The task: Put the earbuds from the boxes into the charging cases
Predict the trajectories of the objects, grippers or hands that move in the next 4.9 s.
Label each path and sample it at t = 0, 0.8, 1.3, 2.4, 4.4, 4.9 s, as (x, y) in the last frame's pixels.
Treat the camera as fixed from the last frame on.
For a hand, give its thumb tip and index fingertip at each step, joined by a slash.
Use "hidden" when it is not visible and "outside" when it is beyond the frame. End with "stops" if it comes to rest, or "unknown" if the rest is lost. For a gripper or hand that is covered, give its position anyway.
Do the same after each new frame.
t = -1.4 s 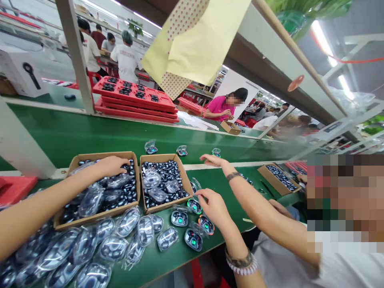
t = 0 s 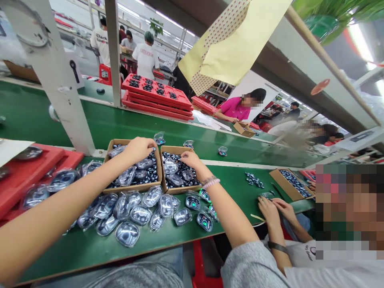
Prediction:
open charging case with earbuds: (193, 202) (213, 185) (212, 178) stops
open charging case with earbuds: (205, 222) (205, 222) (205, 222) (216, 194) stops
open charging case with earbuds: (214, 213) (214, 213) (214, 213) (230, 196) (231, 200) (231, 200)
dark clear-lidded charging case: (170, 167) (170, 167) (170, 167) (174, 168) hidden (209, 208)
left hand: (152, 150)/(155, 149) (178, 182)/(186, 177) (217, 186)/(214, 184) (170, 174)/(177, 167) unknown
right hand: (181, 159)/(182, 157) (224, 182)/(220, 182) (230, 194)/(230, 190) (223, 196)/(225, 193) unknown

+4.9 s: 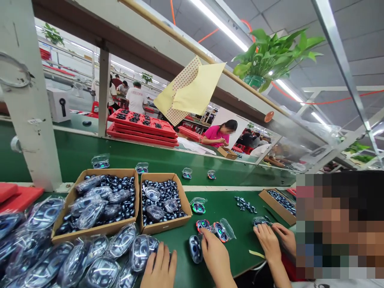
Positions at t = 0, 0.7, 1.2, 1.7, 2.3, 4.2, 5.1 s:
dark clear-lidded charging case: (165, 273) (170, 283) (161, 287) outside outside (176, 248) (176, 248)
dark clear-lidded charging case: (152, 194) (152, 194) (152, 194) (152, 194) (152, 194) outside (177, 280)
dark clear-lidded charging case: (170, 206) (170, 206) (170, 206) (170, 206) (170, 206) (170, 206) (170, 228)
left hand: (172, 277)/(181, 252) outside/(176, 261) outside/(167, 265) outside outside outside/(179, 275) (163, 235)/(168, 226)
right hand: (206, 237)/(199, 229) (173, 274)/(169, 257) outside/(163, 260) outside/(162, 264) outside/(157, 281) unknown

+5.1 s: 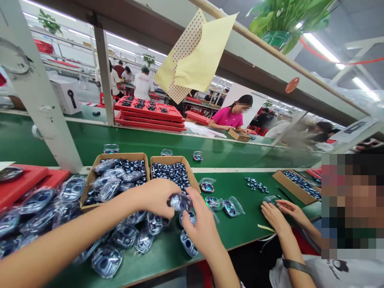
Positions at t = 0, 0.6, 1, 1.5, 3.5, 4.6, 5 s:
dark clear-lidded charging case: (179, 202) (168, 257) (163, 274) (167, 266) (163, 246) stops
dark clear-lidded charging case: (164, 190) (164, 190) (164, 190) (164, 190) hidden (217, 246) (217, 246)
dark clear-lidded charging case: hidden hidden hidden hidden hidden (158, 247) (155, 270)
left hand: (172, 207)/(177, 200) (172, 279)/(179, 229) outside/(181, 250) (159, 274)/(172, 246) (149, 233)/(163, 219) (154, 265)/(160, 222) outside/(163, 248)
right hand: (188, 213)/(186, 191) (175, 284)/(170, 248) (176, 273)/(167, 254) (172, 212)/(166, 202) unknown

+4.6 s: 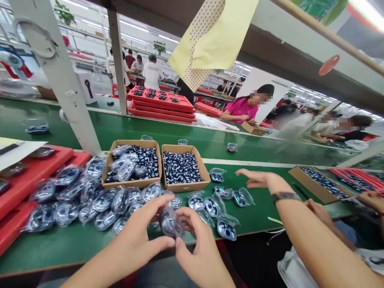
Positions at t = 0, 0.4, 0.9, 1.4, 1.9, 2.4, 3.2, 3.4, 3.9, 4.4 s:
dark clear-lidded charging case: (171, 222) (169, 241) (178, 232) (174, 245) (222, 227) (236, 211) stops
dark blue earbud: hidden hidden hidden hidden hidden hidden (142, 149) (148, 184) (194, 223) hidden
dark blue earbud: hidden hidden hidden hidden hidden hidden hidden (191, 168) (208, 233) hidden
left hand: (168, 236)/(174, 200) (158, 255)/(177, 222) (164, 242)/(180, 229) (165, 259)/(180, 228) (173, 231)/(187, 226) (155, 160)/(153, 159) (143, 152)/(146, 148) (150, 185)/(154, 179) (194, 227)/(197, 222) (200, 210)/(198, 211)
right hand: (181, 240)/(175, 213) (178, 253)/(167, 227) (180, 231)/(176, 212) (181, 256)/(173, 221) (232, 208)/(226, 207) (244, 189)/(246, 187) (166, 160)/(167, 160) (188, 166)/(186, 163) (209, 232)/(211, 232) (211, 219)/(209, 220)

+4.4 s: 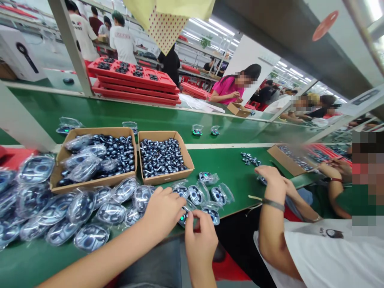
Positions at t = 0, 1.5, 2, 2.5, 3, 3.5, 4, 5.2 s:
dark blue earbud: hidden (207, 212) (219, 214) hidden hidden hidden hidden hidden
dark blue earbud: hidden hidden hidden hidden hidden (133, 139) (182, 183) hidden
dark blue earbud: hidden hidden hidden hidden hidden (171, 135) (199, 189) hidden
left hand: (181, 203)/(179, 204) (171, 186)/(171, 186) (212, 212)/(211, 215) (142, 148)/(143, 142) (126, 147)/(128, 146) (129, 138)/(139, 138) (175, 182)/(184, 180) (146, 165)/(149, 163)
right hand: (193, 211)/(191, 212) (209, 212)/(210, 219) (219, 215)/(220, 223) (203, 175)/(198, 178) (158, 146)/(161, 143) (168, 135)/(170, 136) (199, 190)/(200, 189) (178, 193)/(182, 198)

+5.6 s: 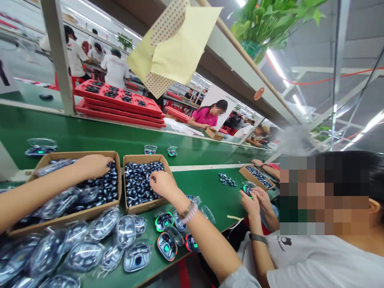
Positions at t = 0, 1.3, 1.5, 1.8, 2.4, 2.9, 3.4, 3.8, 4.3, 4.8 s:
dark blue earbud: hidden (126, 176) (125, 180) (132, 183) (204, 210) hidden hidden hidden hidden hidden
dark blue earbud: hidden hidden hidden (168, 174) (212, 219) (207, 218) hidden hidden hidden hidden
left hand: (110, 168)/(113, 164) (127, 182)/(129, 180) (128, 183)/(129, 183) (136, 181)/(136, 181) (199, 209)/(202, 208) (203, 214)/(200, 214) (206, 208)/(201, 207) (114, 160)/(107, 162) (107, 169)/(104, 167) (103, 157)/(104, 161)
right hand: (152, 180)/(151, 180) (146, 177)/(148, 173) (150, 179)/(152, 175) (170, 175)/(165, 174) (211, 219)/(206, 213) (208, 219)/(204, 211) (218, 211)/(214, 209) (180, 172)/(176, 172) (149, 166)/(151, 163) (150, 164)/(152, 163)

